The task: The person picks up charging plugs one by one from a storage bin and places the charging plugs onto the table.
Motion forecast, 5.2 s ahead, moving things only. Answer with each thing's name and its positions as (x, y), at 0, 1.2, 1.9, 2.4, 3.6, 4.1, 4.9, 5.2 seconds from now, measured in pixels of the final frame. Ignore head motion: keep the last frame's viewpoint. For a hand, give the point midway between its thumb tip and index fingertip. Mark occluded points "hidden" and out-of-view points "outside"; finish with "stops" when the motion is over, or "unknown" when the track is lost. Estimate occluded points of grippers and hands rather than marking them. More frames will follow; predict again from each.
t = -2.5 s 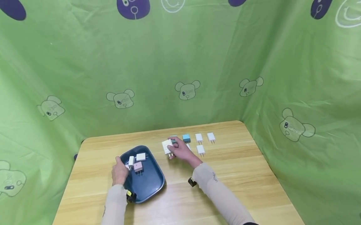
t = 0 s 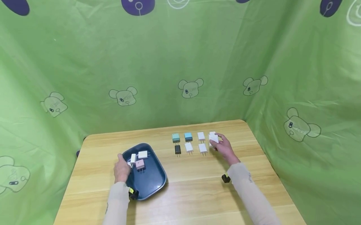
large white charging plug: (214, 139) (217, 148) stops
right hand: (221, 137) (227, 146) (227, 147) (228, 147) (235, 140) (219, 132) (182, 136) (171, 141)

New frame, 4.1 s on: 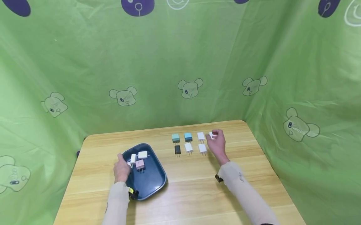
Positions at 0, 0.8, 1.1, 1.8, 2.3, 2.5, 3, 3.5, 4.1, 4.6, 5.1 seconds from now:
right hand: (218, 132) (182, 136) (171, 141) (155, 151) (150, 155) (149, 156) (147, 158) (147, 161) (144, 165) (145, 166) (148, 167)

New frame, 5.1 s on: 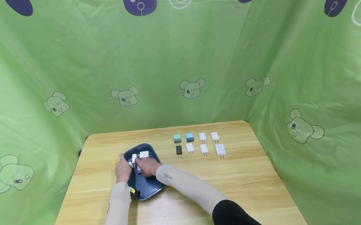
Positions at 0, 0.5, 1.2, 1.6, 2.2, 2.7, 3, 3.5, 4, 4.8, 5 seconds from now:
pink charging plug: (139, 168) (140, 170) (142, 170) (142, 167) (145, 164) (144, 163) (148, 159) (154, 155) (162, 154) (171, 158) (173, 160)
right hand: (149, 167) (150, 171) (152, 173) (152, 171) (155, 166) (153, 163) (156, 160) (161, 155) (169, 153) (179, 159) (181, 161)

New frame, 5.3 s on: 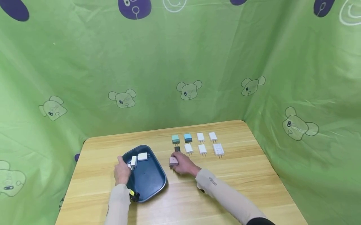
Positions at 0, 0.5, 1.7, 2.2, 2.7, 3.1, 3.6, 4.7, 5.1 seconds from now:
right hand: (182, 163) (183, 165) (183, 165) (183, 166) (184, 166) (187, 162) (178, 150) (148, 155) (149, 159)

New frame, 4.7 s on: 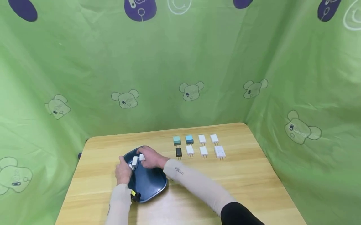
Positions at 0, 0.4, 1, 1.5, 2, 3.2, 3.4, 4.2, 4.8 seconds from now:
white charging plug: (142, 157) (141, 158) (140, 158) (141, 161) hidden (144, 164) (143, 164) (151, 155) (164, 149)
right hand: (149, 156) (150, 159) (151, 161) (151, 162) (153, 167) (149, 164) (149, 164) (157, 156) (170, 150)

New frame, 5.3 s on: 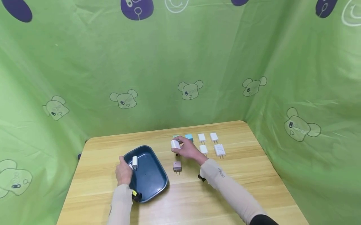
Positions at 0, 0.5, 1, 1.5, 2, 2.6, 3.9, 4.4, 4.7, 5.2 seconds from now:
white charging plug: (175, 144) (184, 147) (189, 154) (191, 162) stops
right hand: (181, 145) (190, 146) (195, 153) (195, 161) (196, 165) (197, 165) (197, 165) (198, 165) (198, 163) (196, 157)

